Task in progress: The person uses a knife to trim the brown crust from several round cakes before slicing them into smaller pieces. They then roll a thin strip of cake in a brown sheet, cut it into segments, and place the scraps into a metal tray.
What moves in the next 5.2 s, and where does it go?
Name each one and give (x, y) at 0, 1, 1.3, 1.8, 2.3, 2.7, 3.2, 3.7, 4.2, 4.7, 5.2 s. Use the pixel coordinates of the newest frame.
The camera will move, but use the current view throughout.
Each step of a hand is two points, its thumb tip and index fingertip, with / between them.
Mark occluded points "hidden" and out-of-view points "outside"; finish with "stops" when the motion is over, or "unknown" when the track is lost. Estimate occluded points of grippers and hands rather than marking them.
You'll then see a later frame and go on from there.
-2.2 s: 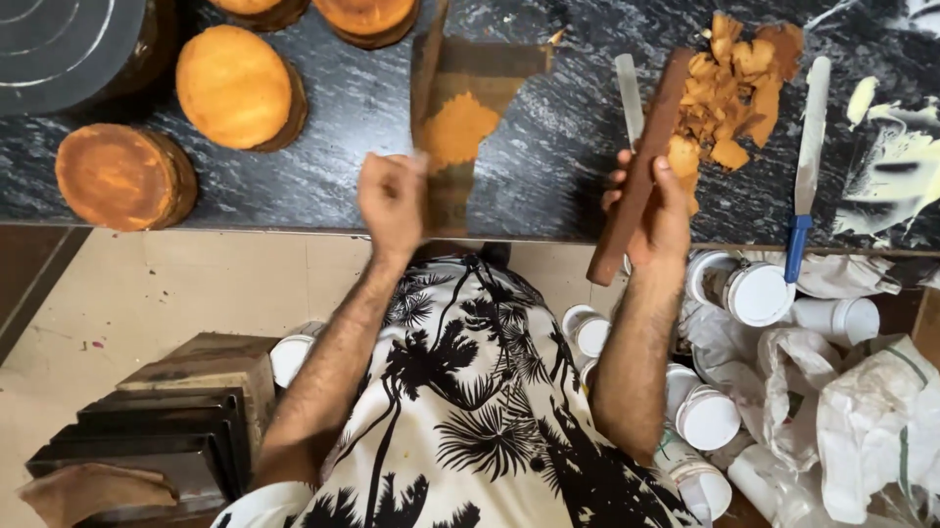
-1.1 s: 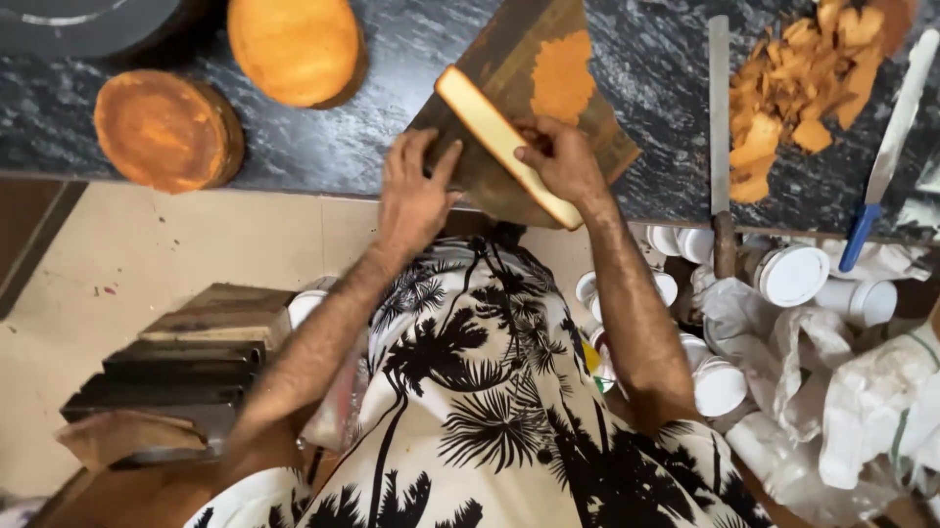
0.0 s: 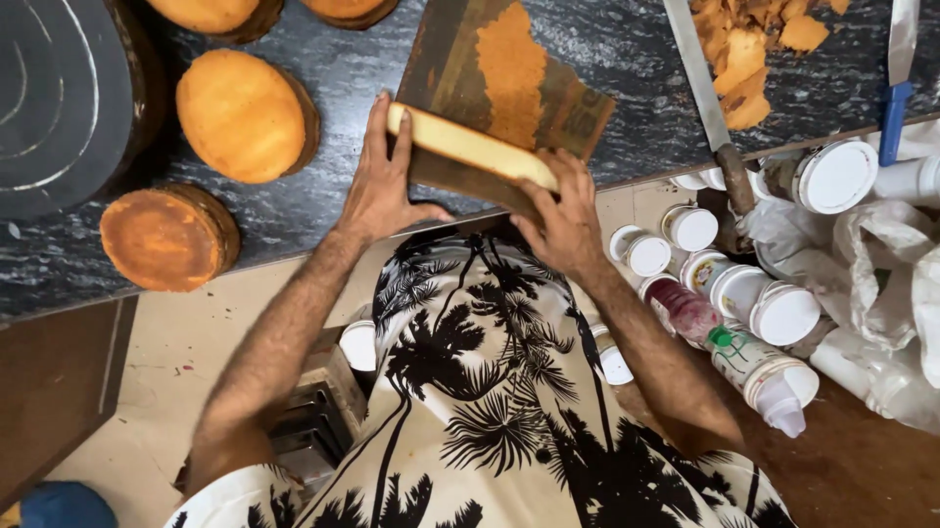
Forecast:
thin cake strip: (473, 148) (507, 152) (503, 149) (499, 142) hidden hidden hidden hidden hidden hidden hidden
brown sheet: (502, 95) (525, 105) (521, 108) (527, 96) (532, 87) (532, 84) (529, 81) (528, 78) (538, 82) (535, 68) (588, 61)
left hand: (451, 221)/(407, 109) (442, 181)/(429, 114) (444, 205)/(461, 154) (440, 157)/(454, 128) (468, 94)/(469, 66) (478, 158)/(490, 122) (482, 117)/(473, 76) (483, 128)/(480, 85) (504, 106)/(489, 69) (470, 152)/(458, 125) (467, 183)/(465, 166)
right hand: (524, 215)/(535, 182) (557, 208)/(598, 167) (541, 204)/(532, 187) (576, 181)/(574, 174) (531, 174)/(548, 130) (544, 159)/(549, 129) (550, 139)/(566, 116) (536, 144)/(542, 105) (534, 134)/(526, 90) (501, 104)/(551, 30) (524, 48)/(541, 8)

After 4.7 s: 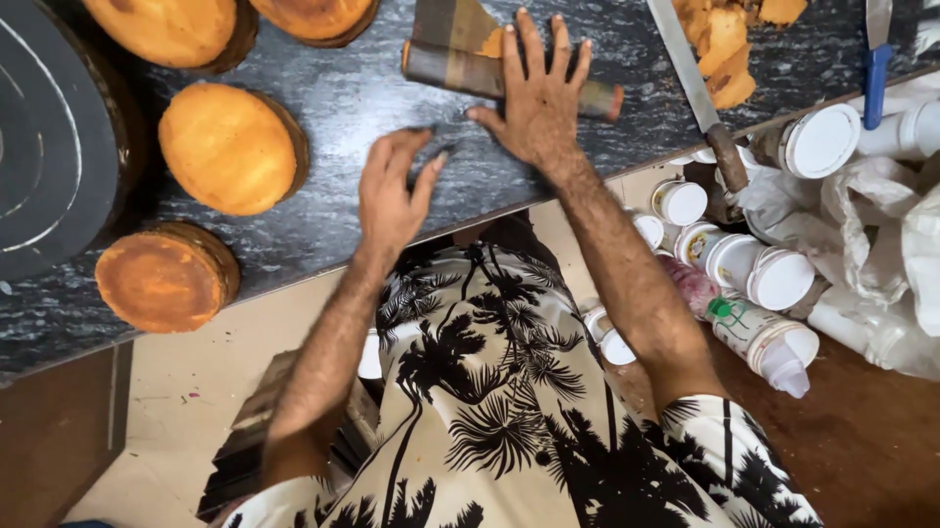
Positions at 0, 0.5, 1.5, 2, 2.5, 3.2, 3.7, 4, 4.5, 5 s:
brown sheet: (499, 70) (546, 59) (435, 238) (442, 460) (428, 377) hidden hidden hidden hidden (492, 376)
long knife with wooden handle: (695, 88) (695, 88) (695, 88) (695, 88) (695, 88) outside outside outside outside outside
pile of cake crust scraps: (727, 41) (727, 41) (727, 41) (727, 41) (727, 41) (727, 41) (727, 41) outside outside outside
left hand: (440, 160)/(427, 134) (443, 189)/(440, 173) (430, 236)/(431, 226) (416, 380)/(410, 382) (375, 320)/(363, 330) (203, 21)/(146, 58) (240, 40)/(193, 57) (319, 175)/(300, 184) (314, 189)/(338, 196) (248, 155)/(264, 154)
right hand: (470, 109)/(511, 32) (487, 52)/(499, 11) (438, 224)/(426, 216) (451, 238)/(424, 222) (645, 26)/outside (712, 30)/(714, 33) outside outside outside outside

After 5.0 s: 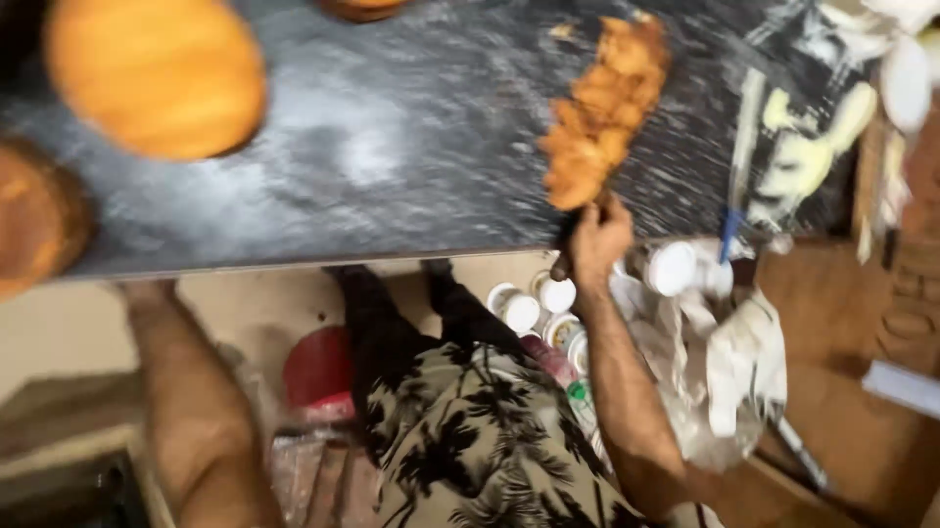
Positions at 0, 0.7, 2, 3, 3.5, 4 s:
long knife with wooden handle: (602, 198) (774, 130) hidden (465, 322) (495, 156) (605, 85)
pile of cake crust scraps: (604, 111) (604, 111) (385, 236) hidden hidden hidden
metal tray of cake scraps: hidden (269, 289) (362, 266) (77, 253) outside hidden
left hand: (117, 146)/(137, 151) (291, 367)/(294, 347) (358, 337)/(364, 334) (92, 278)/(119, 269) (73, 214)/(62, 204) (285, 206)/(265, 185)
right hand: (602, 207)/(608, 194) (739, 155)/(744, 135) (525, 235)/(510, 221) (537, 339)/(519, 318) (562, 203)/(536, 167) (619, 97)/(635, 61)

